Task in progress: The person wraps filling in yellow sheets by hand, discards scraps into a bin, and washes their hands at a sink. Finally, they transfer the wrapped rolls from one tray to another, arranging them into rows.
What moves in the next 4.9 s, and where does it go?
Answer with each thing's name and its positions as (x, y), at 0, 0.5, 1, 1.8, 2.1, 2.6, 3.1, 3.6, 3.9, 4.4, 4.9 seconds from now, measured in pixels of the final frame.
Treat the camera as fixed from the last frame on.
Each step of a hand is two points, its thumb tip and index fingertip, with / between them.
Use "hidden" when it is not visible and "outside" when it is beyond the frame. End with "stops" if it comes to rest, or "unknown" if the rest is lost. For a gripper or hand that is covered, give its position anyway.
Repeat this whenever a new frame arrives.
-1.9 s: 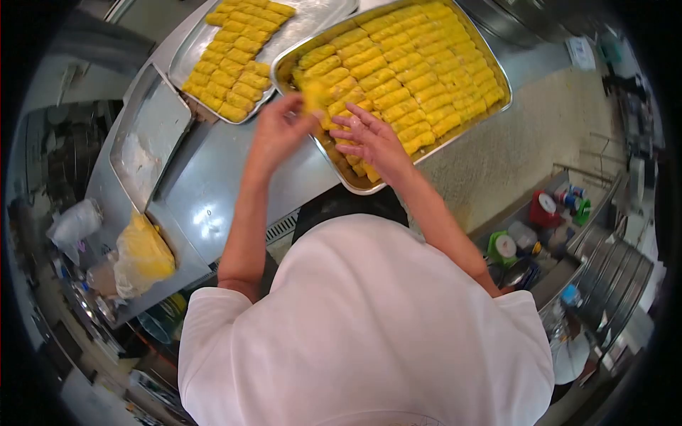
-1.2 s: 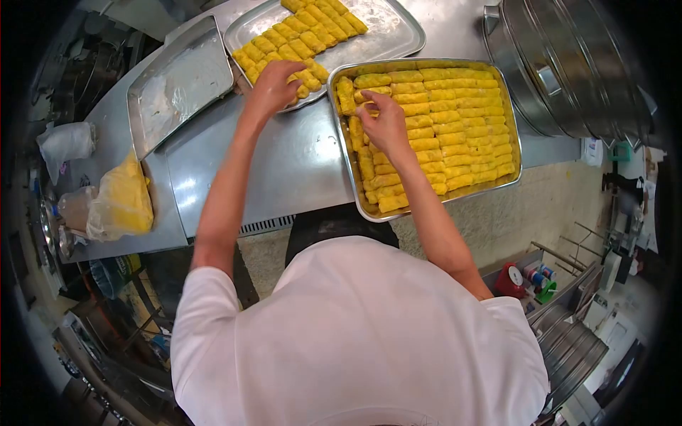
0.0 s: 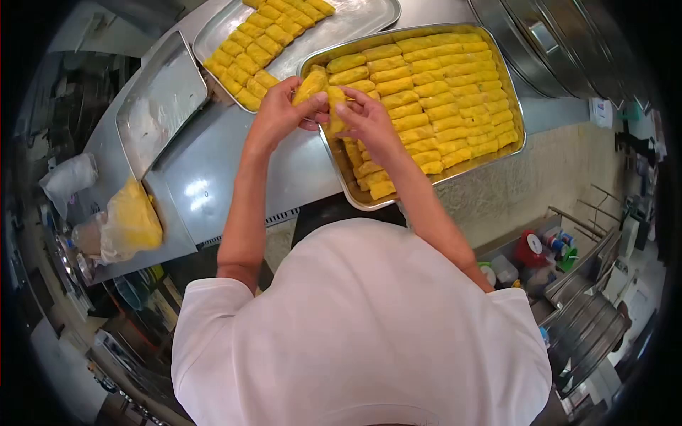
yellow wrapped roll: (310, 86) (325, 114) (347, 153) stops
yellow wrapped roll: hidden hidden hidden hidden hidden (365, 167) (357, 178) stops
yellow wrapped roll: hidden (267, 84) (267, 84) (268, 94) (272, 74) (299, 119) (307, 112) (418, 99) (483, 39) stops
left hand: (327, 93)/(321, 89) (332, 129)/(325, 116) (256, 98)/(247, 92) (255, 103)/(273, 87) (270, 95)/(275, 74) (321, 126)/(316, 119) (328, 119)/(319, 116) (410, 111)/(406, 80) (362, 86)/(354, 63) (218, 93)/(212, 88) (212, 95)/(207, 89)
right hand: (339, 101)/(339, 87) (349, 114)/(344, 104) (353, 153)/(353, 135) (361, 156)/(363, 140) (374, 150)/(375, 139) (355, 176)/(361, 158) (368, 179)/(367, 169) (422, 92)/(415, 87) (478, 37)/(494, 31) (401, 17)/(400, 6) (242, 106)/(251, 91)

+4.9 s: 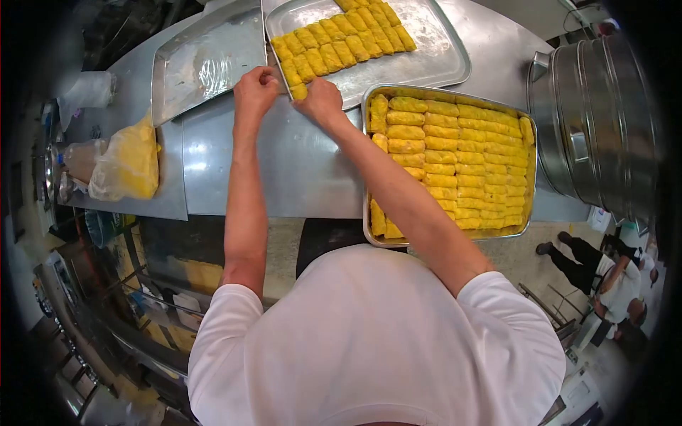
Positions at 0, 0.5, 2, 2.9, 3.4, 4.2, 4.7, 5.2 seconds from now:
yellow wrapped roll: (299, 92) (314, 87) (387, 63) (479, 135) (495, 120) (508, 124) stops
yellow wrapped roll: hidden hidden (415, 48) (519, 122) (522, 129) stops
yellow wrapped roll: hidden hidden (383, 41) (488, 118) (514, 123) stops
left hand: (272, 76)/(269, 68) (315, 64)/(313, 60) (404, 42)/(394, 35) (502, 124)/(494, 113) (515, 130)/(507, 116) (456, 62)/(457, 46) (344, 42)/(340, 33) (323, 52)/(320, 46)
right hand: (297, 100)/(310, 90) (338, 60)/(352, 51) (421, 38)/(419, 34) (523, 125)/(529, 132) (518, 129)/(523, 123) (513, 124)/(520, 116) (371, 39)/(391, 40) (369, 40)/(382, 38)

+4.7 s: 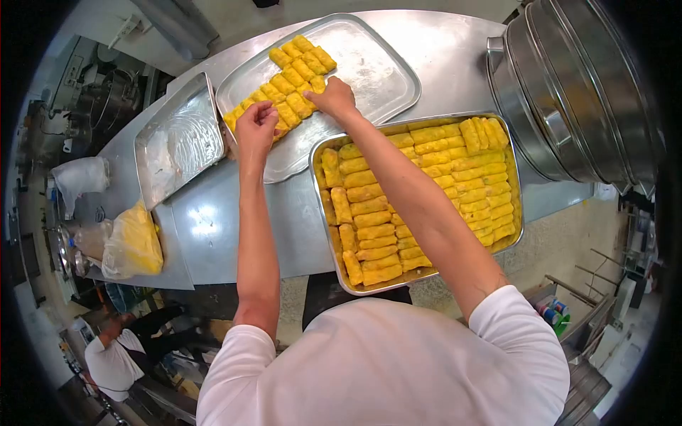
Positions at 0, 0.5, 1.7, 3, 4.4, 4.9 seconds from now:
yellow wrapped roll: hidden (313, 87) (481, 172) (448, 140) stops
yellow wrapped roll: hidden hidden hidden hidden (270, 123) (409, 136)
yellow wrapped roll: hidden hidden hidden (298, 109) (301, 106) (459, 173)
left hand: (275, 109)/(272, 100) (259, 126)/(257, 119) (469, 146)/(454, 122) (294, 141)/(290, 128) (282, 123)/(275, 113) (423, 140)/(404, 119)
right hand: (307, 93)/(329, 86) (307, 93)/(321, 85) (478, 175)/(483, 172) (335, 115)/(339, 112) (289, 109)/(302, 92) (458, 175)/(465, 165)

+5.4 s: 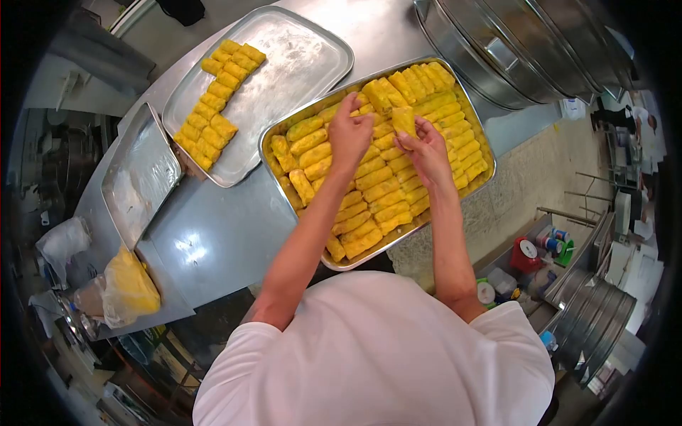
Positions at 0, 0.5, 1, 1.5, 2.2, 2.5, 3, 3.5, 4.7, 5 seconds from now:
yellow wrapped roll: (376, 97) (359, 103) (365, 104) stops
yellow wrapped roll: (404, 122) (377, 92) stops
yellow wrapped roll: hidden (221, 128) (221, 128) (211, 131) (200, 154) (261, 140) (329, 123) (329, 123) (321, 123) (323, 121)
yellow wrapped roll: hidden hidden hidden hidden (212, 126) (285, 132) (347, 117) (347, 117) (345, 115) (343, 112)
left hand: (373, 111)/(357, 93) (309, 142)/(303, 126) (229, 160)/(225, 151) (200, 171)/(193, 164) (200, 155)/(194, 149) (264, 135)/(262, 127) (306, 164)/(284, 130) (338, 242)/(317, 184) (319, 123)/(303, 112) (331, 119)/(313, 110)
right hand: (402, 128)/(407, 115) (357, 115)/(370, 99) (215, 127)/(227, 113) (205, 146)/(220, 123) (207, 138)/(218, 117) (267, 141)/(276, 132) (379, 147)/(388, 121) (453, 222)/(468, 197) (360, 107)/(359, 98) (349, 121)/(349, 112)

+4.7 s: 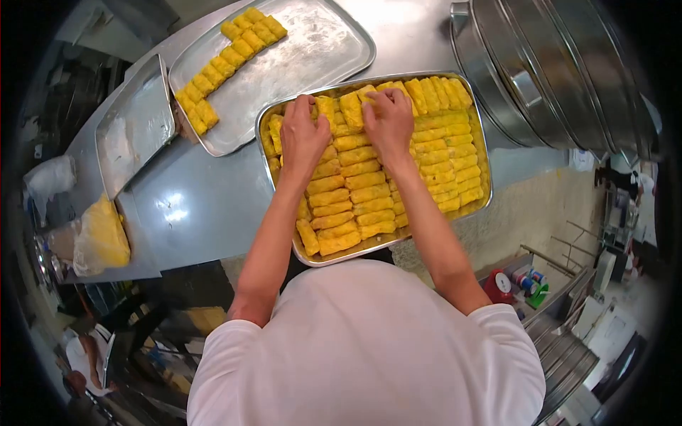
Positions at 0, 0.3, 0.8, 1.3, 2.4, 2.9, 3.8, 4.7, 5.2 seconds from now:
yellow wrapped roll: (207, 113) (207, 113) (207, 113) (200, 110) (312, 107) (313, 113) (314, 123) stops
yellow wrapped roll: (197, 122) (197, 122) (197, 122) (194, 117) (282, 109) (296, 119) hidden (299, 122) (299, 122)
pair of yellow wrapped rolls: hidden hidden hidden hidden hidden hidden (279, 33) (318, 18) (461, 86)
left hand: (323, 112)/(310, 97) (336, 110)/(320, 97) (216, 122)/(202, 115) (196, 117)/(189, 118) (287, 108)/(270, 97) (259, 112)/(243, 99) (199, 75)/(194, 64) (251, 42)/(241, 38) (259, 34)/(243, 26)
right hand: (370, 105)/(371, 95) (354, 117)/(357, 108) (284, 120)/(279, 113) (198, 119)/(210, 115) (307, 118)/(313, 88) (296, 112)/(294, 92) (273, 24)/(290, 17) outside (476, 86)/(456, 67)

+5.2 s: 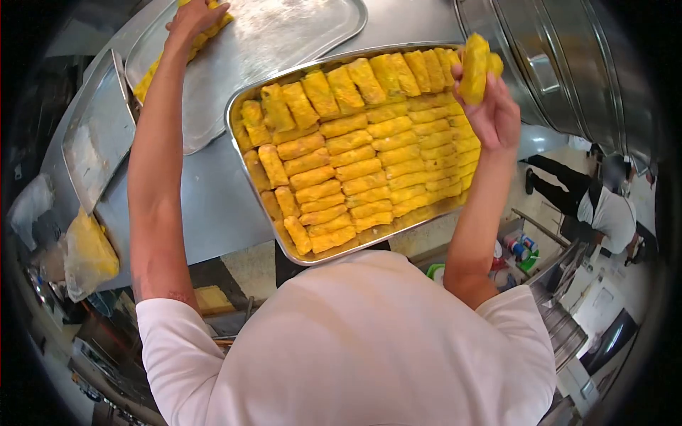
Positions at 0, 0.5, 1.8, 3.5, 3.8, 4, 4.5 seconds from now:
pair of yellow wrapped rolls: (478, 68) (480, 130) (476, 109) stops
pair of yellow wrapped rolls: (198, 32) (222, 18) (459, 110) hidden hidden (450, 104) (450, 104)
bunch of three yellow wrapped rolls: hidden outside outside outside (264, 24) (340, 80) (413, 121)
left hand: (223, 5)/outside (240, 6)/outside (458, 112)/(455, 85) outside unknown
right hand: (501, 74)/(476, 46) (487, 126)/(489, 112) (485, 119)/(491, 111) outside unknown

